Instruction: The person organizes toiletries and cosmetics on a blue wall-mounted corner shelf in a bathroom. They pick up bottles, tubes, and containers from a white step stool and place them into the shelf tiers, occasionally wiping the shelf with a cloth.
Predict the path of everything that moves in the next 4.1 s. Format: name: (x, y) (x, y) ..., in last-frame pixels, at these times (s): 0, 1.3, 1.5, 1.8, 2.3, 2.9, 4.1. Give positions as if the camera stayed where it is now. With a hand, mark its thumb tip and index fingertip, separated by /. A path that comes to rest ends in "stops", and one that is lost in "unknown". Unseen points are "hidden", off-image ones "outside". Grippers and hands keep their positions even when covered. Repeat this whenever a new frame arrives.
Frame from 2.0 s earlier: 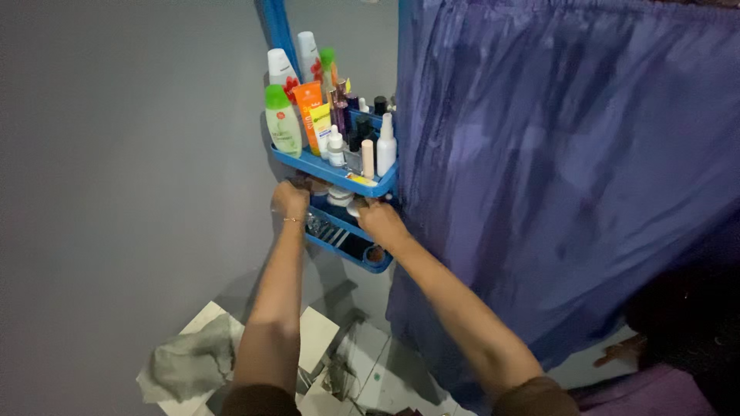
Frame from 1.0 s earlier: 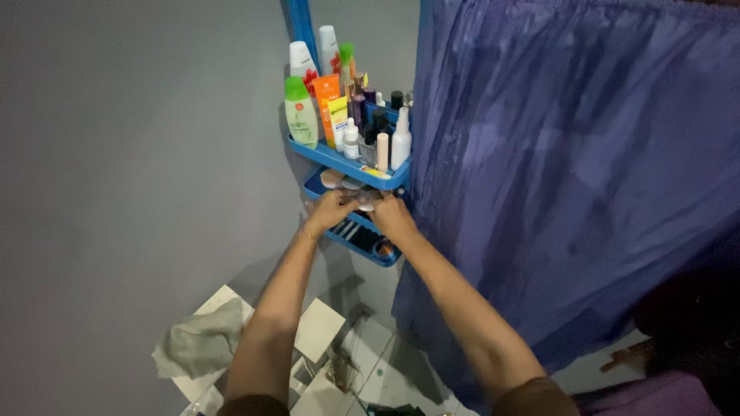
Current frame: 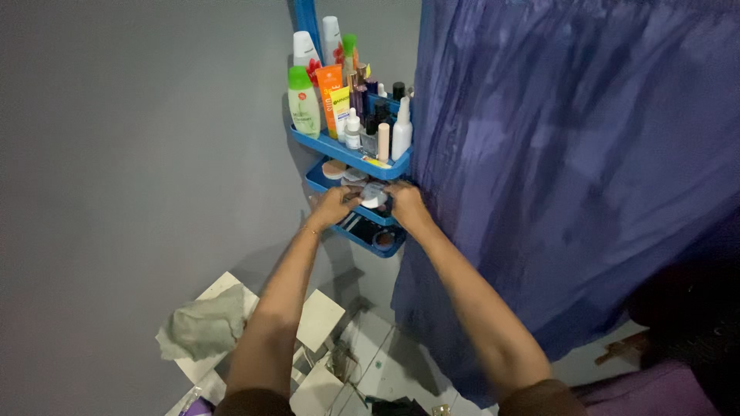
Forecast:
white bottle with purple cap: (372, 195) (362, 186) (362, 193) (360, 199) (353, 212) (333, 213) (373, 195)
left hand: (362, 200)/(361, 191) (348, 175)/(344, 167) (351, 178)/(351, 173) (352, 182)/(352, 182) (361, 211)/(352, 198) (309, 192)/(317, 200) (367, 194)/(355, 190)
right hand: (396, 200)/(384, 189) (381, 199)/(387, 187) (364, 208)/(380, 187) (347, 215)/(359, 189) (362, 192)/(362, 200) (337, 219)/(345, 200) (384, 202)/(387, 182)

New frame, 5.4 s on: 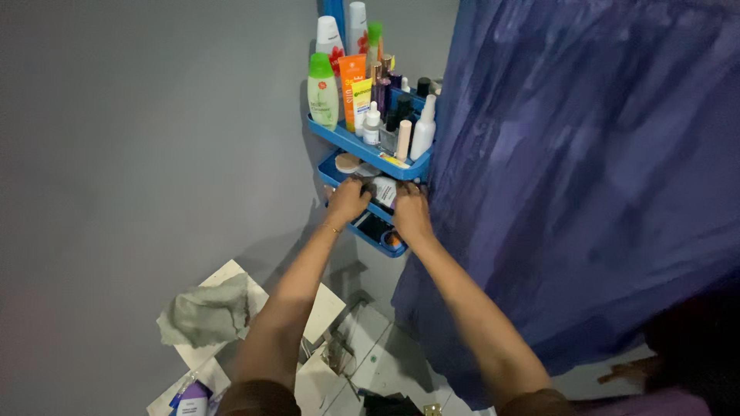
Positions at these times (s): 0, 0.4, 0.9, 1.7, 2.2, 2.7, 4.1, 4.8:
white bottle with purple cap: (385, 191) (370, 183) (372, 195) stops
white bottle with purple cap: (193, 401) (193, 401) (193, 401) (193, 401) (193, 401) outside (133, 377) (292, 211)
left hand: (369, 194)/(364, 186) (364, 186)/(361, 177) (282, 213)/(281, 205) (78, 367)/(74, 363) outside outside (142, 391)/(84, 373) (294, 232)/(258, 200)
right hand: (403, 205)/(397, 182) (377, 196)/(371, 178) (293, 224)/(286, 205) (122, 380)/(106, 364) outside outside/(201, 402) (98, 406)/(110, 376) (286, 216)/(301, 199)

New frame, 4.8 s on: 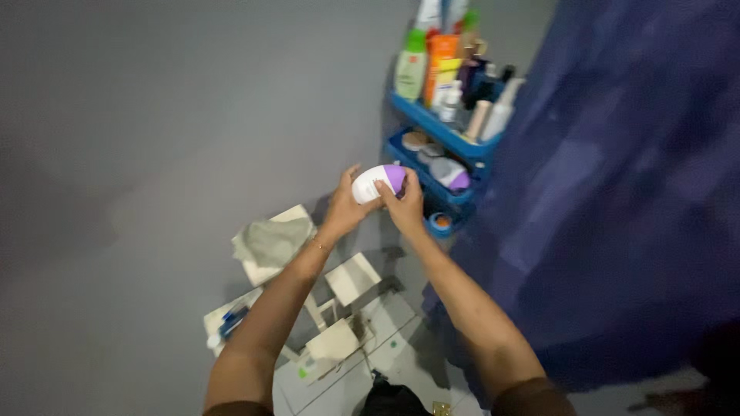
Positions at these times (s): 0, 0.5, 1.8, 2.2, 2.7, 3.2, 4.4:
white bottle with purple cap: (450, 173) (450, 173) (457, 164) (461, 161) (453, 165) (456, 168) (453, 172)
white bottle with purple cap: (377, 183) (432, 171) (426, 147) (429, 146) (442, 150) (452, 154) (458, 161)
left hand: (383, 199)/(356, 163) (426, 176)/(417, 168) (422, 151)/(416, 143) (426, 150)/(424, 140) (432, 156)/(440, 146) (444, 160)/(446, 144) (448, 158)/(444, 148)
right hand: (378, 183)/(393, 171) (459, 176)/(468, 170) (459, 175)/(468, 164) (463, 170)/(472, 153) (455, 175)/(463, 162) (458, 176)/(469, 164) (460, 172)/(475, 164)

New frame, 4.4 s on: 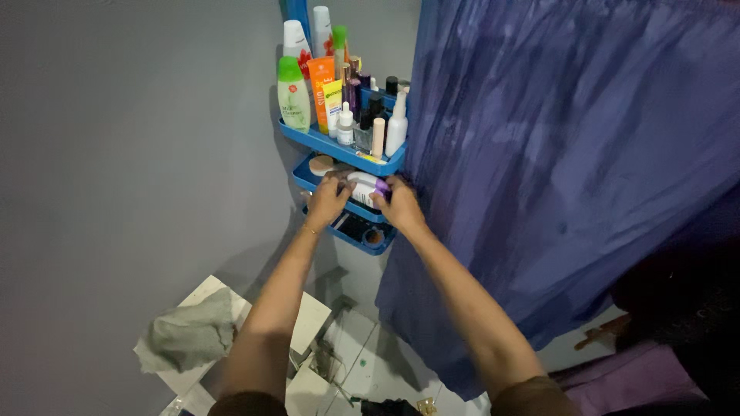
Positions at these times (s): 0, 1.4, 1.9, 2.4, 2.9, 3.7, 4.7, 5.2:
white bottle with purple cap: (364, 195) (369, 201) (368, 210) (360, 220) hidden hidden (363, 194) (366, 189)
white bottle with purple cap: (367, 181) (367, 189) (367, 195) (361, 199) (361, 206) (356, 201) (336, 197) (343, 186)
left hand: (355, 182)/(349, 172) (375, 208)/(365, 181) (377, 210)/(370, 189) (369, 212)/(369, 194) (372, 221)/(362, 200) (363, 193)/(355, 188) (339, 192)/(333, 188) (350, 186)/(340, 175)
right hand: (372, 193)/(384, 181) (378, 195)/(380, 187) (384, 191)/(382, 188) (363, 205)/(376, 186) (374, 182)/(377, 191) (373, 191)/(372, 180) stops

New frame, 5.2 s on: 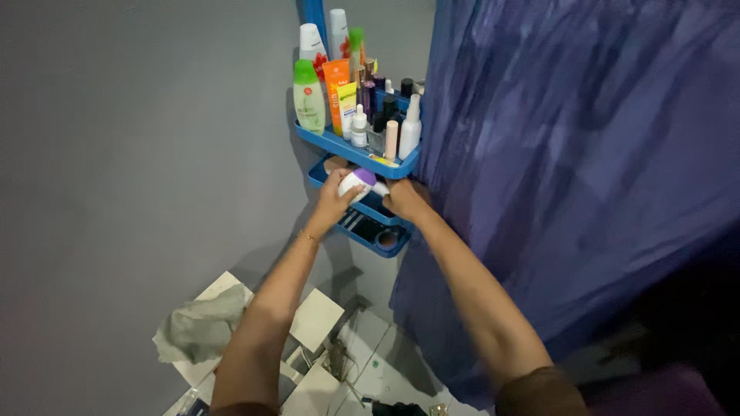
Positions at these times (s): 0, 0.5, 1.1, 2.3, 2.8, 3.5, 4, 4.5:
white bottle with purple cap: (356, 185) (370, 190) (372, 195) (380, 198) (382, 199) (381, 199) (378, 191) (365, 207)
left hand: (364, 185)/(354, 173) (370, 196)/(370, 180) (367, 195)/(374, 189) (373, 187)/(373, 177) (377, 184)/(375, 173) (377, 183)/(371, 174) (370, 192)/(361, 177) (343, 221)/(334, 201)
right hand: (388, 200)/(388, 182) (389, 196)/(391, 183) (388, 192)/(392, 176) (386, 195)/(391, 173) (388, 198)/(391, 176) (390, 201)/(392, 183) (392, 202)/(395, 180) (351, 226)/(355, 197)

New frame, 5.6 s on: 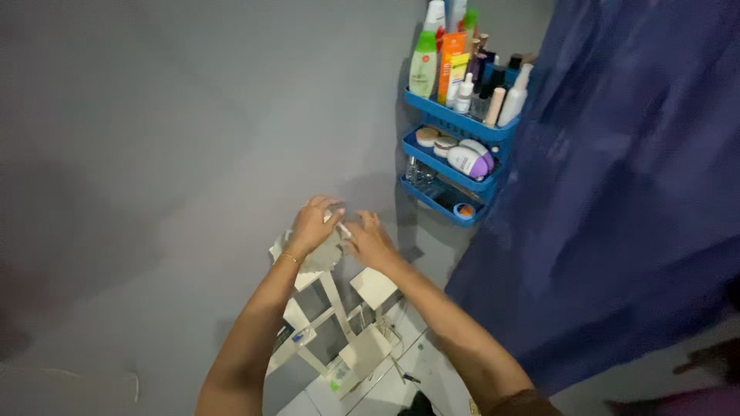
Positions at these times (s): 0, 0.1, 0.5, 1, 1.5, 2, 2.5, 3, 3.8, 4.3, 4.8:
gray-green cloth: (321, 252) (321, 252) (307, 245) (305, 248) (309, 247) (306, 246) (309, 256) stops
small blue stick-shaped item: hidden hidden hidden hidden hidden (263, 335) (263, 335) (263, 335) (265, 337) (263, 328) (278, 315)
small white and blue tube: (299, 336) (299, 336) (299, 336) (299, 336) (299, 336) (299, 336) hidden hidden (305, 349) (305, 343) (320, 318)
left hand: (341, 212)/(340, 203) (329, 217)/(331, 205) (302, 248)/(293, 231) (301, 253)/(293, 242) (304, 251)/(295, 247) (279, 274)/(271, 260) (279, 331)/(272, 311) (275, 348)/(271, 332) (273, 345)/(272, 334) (280, 332)/(275, 325) (296, 320)/(295, 311)
right hand: (346, 243)/(344, 223) (332, 252)/(331, 225) (318, 262)/(313, 243) (320, 255)/(319, 252) (320, 262)/(311, 245) (315, 260)/(323, 241) (271, 326)/(266, 321) (296, 353)/(299, 338) (305, 348)/(302, 335) (306, 347)/(308, 336) (314, 325)/(311, 310)

